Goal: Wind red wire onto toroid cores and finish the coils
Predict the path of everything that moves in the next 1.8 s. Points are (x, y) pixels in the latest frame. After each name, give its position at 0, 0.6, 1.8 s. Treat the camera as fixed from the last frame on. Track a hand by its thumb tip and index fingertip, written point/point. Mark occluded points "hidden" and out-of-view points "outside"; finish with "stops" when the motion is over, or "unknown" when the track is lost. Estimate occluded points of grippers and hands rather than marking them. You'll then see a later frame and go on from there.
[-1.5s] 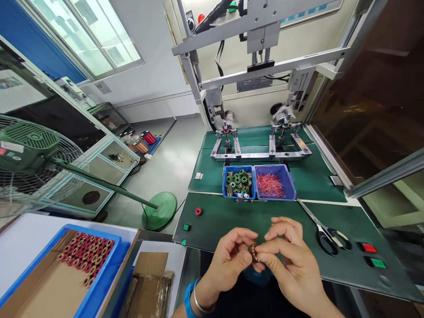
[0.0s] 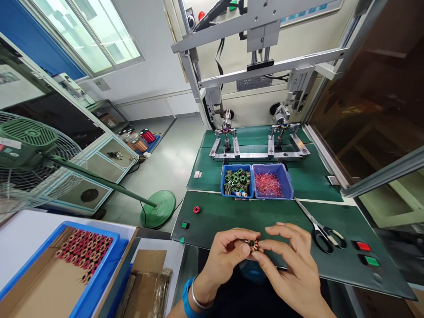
left hand: (252, 248)/(255, 236) (254, 240)/(258, 239) (258, 252)/(261, 247)
right hand: (260, 246)/(259, 247) (258, 246)/(259, 249) (256, 255)/(258, 246)

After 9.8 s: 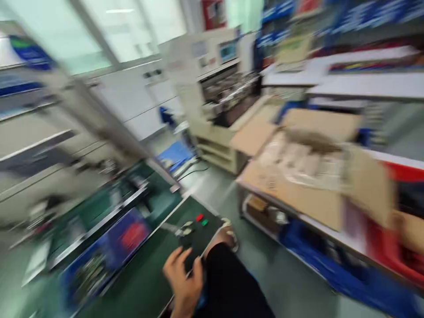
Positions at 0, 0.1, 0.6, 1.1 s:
left hand: (206, 246)/(203, 240) (195, 264)/(194, 258) (112, 307)/(111, 292) outside/(115, 313)

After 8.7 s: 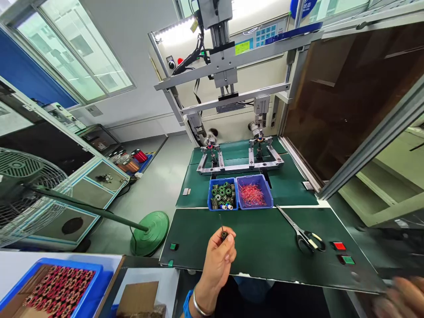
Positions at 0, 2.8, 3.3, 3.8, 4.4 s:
dark core with protruding lead: (224, 236) (213, 231) (226, 239) (236, 241) (247, 251)
left hand: (232, 234)/(232, 238) (227, 228)/(224, 234) (239, 238)/(236, 243) (234, 238)/(240, 239) (245, 252)/(250, 248)

